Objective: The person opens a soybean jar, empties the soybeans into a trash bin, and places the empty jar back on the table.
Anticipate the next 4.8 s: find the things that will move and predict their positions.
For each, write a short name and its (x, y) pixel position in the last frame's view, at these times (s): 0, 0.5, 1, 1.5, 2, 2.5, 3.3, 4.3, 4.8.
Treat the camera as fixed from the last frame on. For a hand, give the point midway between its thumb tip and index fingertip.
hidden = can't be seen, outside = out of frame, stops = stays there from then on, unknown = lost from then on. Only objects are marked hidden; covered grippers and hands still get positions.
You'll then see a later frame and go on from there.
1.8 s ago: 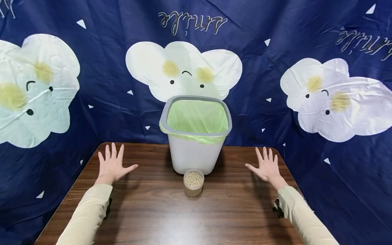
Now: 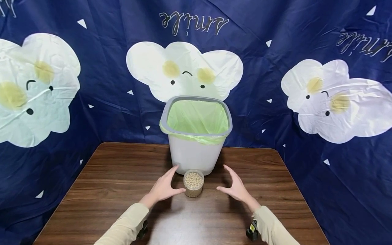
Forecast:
clear plastic jar: (194, 184) (194, 184) (193, 184) (193, 185) (193, 187) (197, 179) (199, 178) (196, 184) (198, 181)
round translucent lid: (194, 180) (194, 180) (193, 179) (193, 180) (193, 184) (198, 175) stops
yellow soybeans: (194, 182) (194, 182) (193, 181) (193, 182) (193, 185) (197, 177) (199, 173) (196, 180) (198, 177)
left hand: (176, 178) (183, 180) (187, 181) (187, 181) (187, 185) (191, 177) (193, 171) (190, 175) (192, 174)
right hand: (216, 177) (204, 183) (195, 186) (190, 186) (190, 189) (194, 181) (196, 176) (192, 181) (193, 179)

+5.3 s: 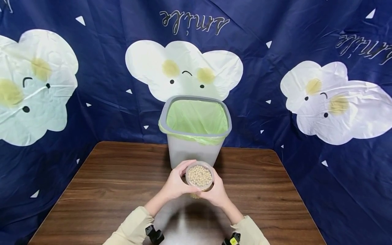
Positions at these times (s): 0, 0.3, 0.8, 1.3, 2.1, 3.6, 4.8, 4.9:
clear plastic jar: (198, 180) (198, 177) (201, 177) (198, 189) (199, 188) (193, 175) (194, 182) (193, 182)
round translucent lid: (200, 175) (198, 171) (203, 173) (198, 183) (200, 181) (193, 168) (194, 174) (193, 175)
yellow soybeans: (199, 177) (198, 173) (202, 174) (198, 185) (200, 184) (193, 172) (194, 178) (193, 178)
left hand: (194, 175) (192, 172) (191, 175) (189, 182) (187, 181) (182, 168) (182, 173) (182, 173)
right hand: (193, 179) (194, 174) (196, 175) (193, 186) (194, 185) (187, 172) (187, 178) (187, 179)

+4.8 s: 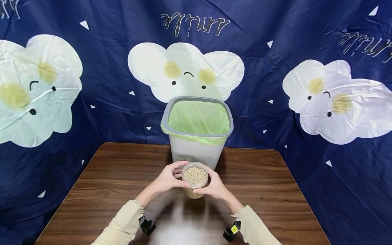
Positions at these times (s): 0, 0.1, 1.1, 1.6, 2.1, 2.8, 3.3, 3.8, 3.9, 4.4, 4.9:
clear plastic jar: (195, 182) (195, 182) (196, 182) (201, 181) (205, 181) (207, 182) (209, 181) (214, 181) (215, 181) (228, 179) (248, 151)
round translucent lid: (195, 174) (195, 175) (190, 167) (161, 162) (147, 171) (148, 190) stops
yellow soybeans: (195, 178) (195, 178) (196, 179) (201, 178) (205, 178) (207, 179) (209, 177) (215, 178) (216, 178) (228, 176) (248, 149)
left hand: (184, 173) (184, 173) (182, 169) (152, 164) (138, 172) (140, 191) (137, 188) (142, 148) (147, 140) (162, 126) (163, 124)
right hand: (189, 178) (189, 179) (190, 179) (196, 179) (199, 178) (202, 179) (204, 177) (210, 178) (211, 178) (224, 175) (245, 147)

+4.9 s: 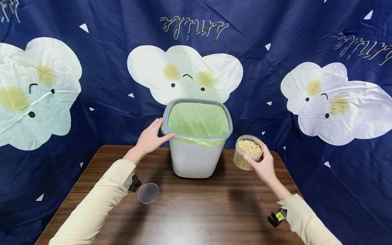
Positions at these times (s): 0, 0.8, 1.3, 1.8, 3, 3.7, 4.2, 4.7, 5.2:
clear plastic jar: (247, 152) (246, 124) (239, 115) (238, 114) (236, 112) stops
yellow soybeans: (247, 150) (245, 122) (238, 115) (234, 115) (230, 117) (225, 117) (227, 115) (226, 120) (226, 122)
right hand: (245, 149) (240, 120) (233, 114) (232, 114) (231, 111) (224, 114) stops

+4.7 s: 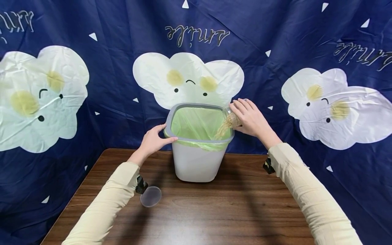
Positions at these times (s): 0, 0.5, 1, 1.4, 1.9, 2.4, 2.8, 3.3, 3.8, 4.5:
clear plastic jar: (233, 116) (234, 116) (233, 115) (233, 115) (231, 117) (230, 120) (235, 120) (248, 125) (257, 134) (257, 154)
right hand: (227, 117) (227, 117) (224, 117) (224, 116) (225, 118) (223, 120) (227, 121) (243, 125) (253, 134) (254, 153)

